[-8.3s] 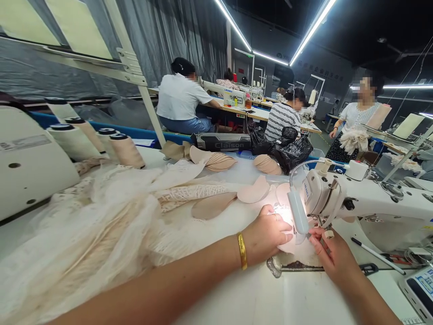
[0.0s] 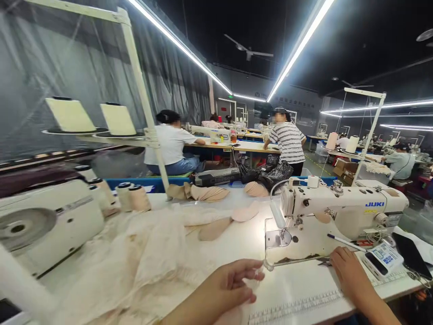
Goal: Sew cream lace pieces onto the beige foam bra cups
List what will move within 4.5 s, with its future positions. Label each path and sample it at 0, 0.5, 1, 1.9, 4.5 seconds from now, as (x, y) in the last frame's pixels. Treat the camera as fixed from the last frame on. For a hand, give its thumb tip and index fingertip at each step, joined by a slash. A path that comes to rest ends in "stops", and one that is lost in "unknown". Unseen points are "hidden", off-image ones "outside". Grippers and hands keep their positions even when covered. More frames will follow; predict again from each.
beige foam bra cup with cream lace: hidden (241, 322) (241, 322) (275, 291) (282, 254)
black thread snips: (327, 263) (311, 259) (280, 270) (338, 259) (338, 259)
left hand: (255, 292)/(260, 267) (272, 288)/(273, 250) (278, 291)/(280, 247) (269, 280)/(274, 270) unknown
right hand: (334, 259)/(330, 263) (318, 263)/(313, 263) (290, 273)/(288, 278) (291, 274)/(294, 283) (288, 236)/(282, 248)

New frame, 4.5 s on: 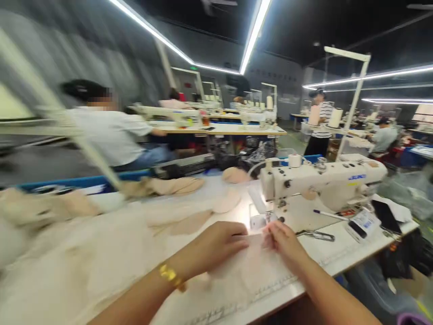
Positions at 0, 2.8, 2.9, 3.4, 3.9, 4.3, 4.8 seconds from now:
beige foam bra cup with cream lace: (252, 253) (248, 235) (248, 237) (248, 234) (251, 233) (251, 232) (254, 229)
right hand: (266, 224)/(262, 235) (258, 246)/(261, 245) (258, 244)/(261, 245) (272, 240)/(263, 248) (275, 240)/(267, 250) (273, 240)/(268, 246) (274, 234)/(266, 236)

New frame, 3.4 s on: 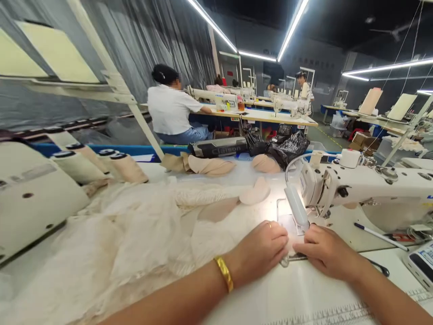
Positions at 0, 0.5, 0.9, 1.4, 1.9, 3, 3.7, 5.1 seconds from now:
beige foam bra cup with cream lace: (290, 248) (293, 252) (293, 251) (295, 245) (293, 241) (289, 253) (297, 324) (296, 317)
left hand: (286, 251)/(282, 257) (289, 252)/(286, 258) (290, 251)/(290, 257) (293, 238)/(290, 246) (293, 236)/(291, 241) (275, 267)/(283, 252) (275, 280)/(294, 281) (294, 290)/(302, 292)
right hand: (307, 251)/(295, 257) (311, 253)/(300, 262) (308, 252)/(302, 258) (309, 243)/(299, 243) (311, 243)/(299, 243) (291, 249)/(290, 231) outside/(324, 275) outside/(314, 272)

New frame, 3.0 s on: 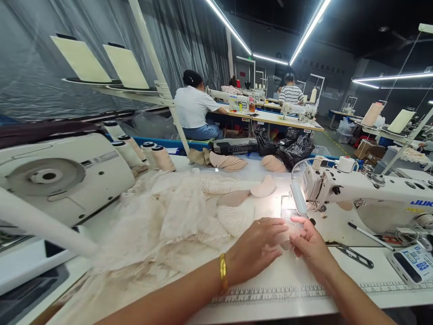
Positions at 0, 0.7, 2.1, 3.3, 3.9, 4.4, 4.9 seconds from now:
beige foam bra cup with cream lace: (290, 237) (292, 286) (292, 281) (291, 248) (293, 250) (296, 244) (295, 241)
left hand: (277, 245)/(284, 235) (278, 250)/(292, 256) (292, 258)/(297, 263) (284, 255)/(285, 260) (287, 256)/(288, 258) (287, 241)/(288, 245) (280, 232)/(282, 237)
right hand: (291, 233)/(291, 220) (308, 291)/(316, 258) (300, 293)/(309, 256) (308, 230)/(299, 233) (309, 230)/(299, 232) (310, 229)/(299, 230) (310, 243)/(303, 253)

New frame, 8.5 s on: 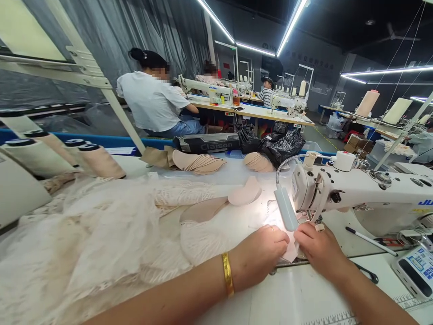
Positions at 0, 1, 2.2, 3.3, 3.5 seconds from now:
beige foam bra cup with cream lace: (288, 242) (289, 239) hidden (281, 226) (281, 225)
left hand: (270, 256)/(275, 261) (273, 241)/(278, 249) unknown
right hand: (309, 239)/(301, 246) (310, 241)/(291, 235) (314, 229)/(305, 227) (306, 248)/(300, 257) (303, 244)/(295, 249)

